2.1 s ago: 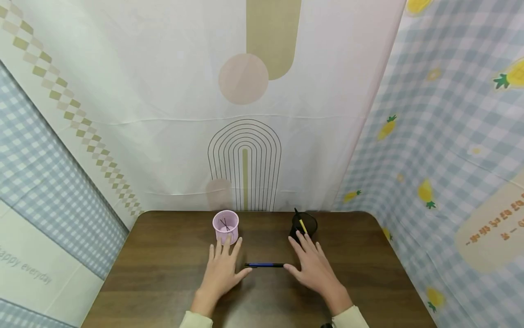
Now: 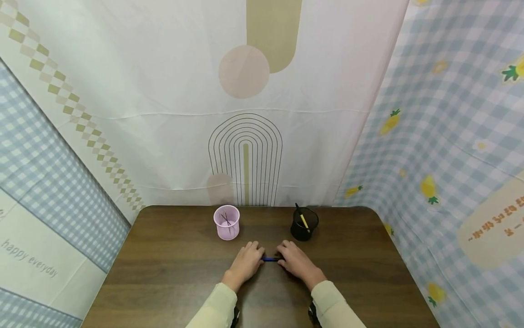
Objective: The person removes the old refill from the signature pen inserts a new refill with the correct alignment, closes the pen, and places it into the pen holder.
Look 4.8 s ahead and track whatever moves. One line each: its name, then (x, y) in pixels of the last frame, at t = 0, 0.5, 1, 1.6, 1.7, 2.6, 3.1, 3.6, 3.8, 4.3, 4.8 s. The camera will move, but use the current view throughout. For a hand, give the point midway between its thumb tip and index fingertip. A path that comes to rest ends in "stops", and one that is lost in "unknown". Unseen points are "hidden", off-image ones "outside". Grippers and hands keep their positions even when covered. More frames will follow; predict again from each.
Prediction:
blue pen barrel: (265, 260) (266, 259) (266, 257) (267, 244) (268, 242) (271, 228) stops
black pen grip with refill: (280, 260) (280, 258) (280, 256) (283, 243) (283, 241) (290, 229) (293, 223) stops
left hand: (265, 257) (264, 257) (264, 254) (265, 244) (265, 242) (268, 228) (270, 224) (272, 227) stops
right hand: (279, 258) (280, 258) (281, 255) (283, 245) (283, 243) (288, 230) (291, 225) stops

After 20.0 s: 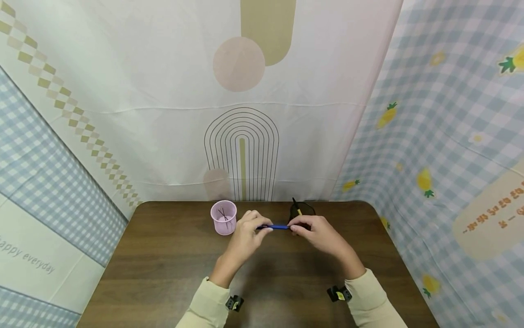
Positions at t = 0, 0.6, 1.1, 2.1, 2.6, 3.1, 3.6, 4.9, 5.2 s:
blue pen barrel: (273, 227) (273, 227) (274, 226) (274, 226) (274, 226) (272, 226) (269, 226) (261, 227) (263, 233)
left hand: (274, 227) (275, 227) (275, 227) (276, 227) (276, 226) (274, 227) (271, 226) (263, 228) (265, 234)
right hand: (291, 228) (292, 229) (291, 229) (290, 228) (291, 228) (292, 227) (294, 227) (303, 227) (301, 227)

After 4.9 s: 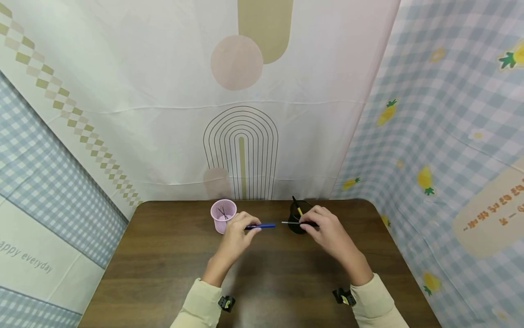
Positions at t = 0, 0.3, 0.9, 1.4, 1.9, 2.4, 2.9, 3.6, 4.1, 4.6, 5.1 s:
blue pen barrel: (260, 226) (262, 232) (265, 242) (263, 250) (262, 253) (265, 263) (266, 267) stops
left hand: (262, 227) (264, 232) (268, 243) (265, 249) (262, 253) (265, 263) (266, 267) (266, 268) (266, 259) (266, 243) (268, 230)

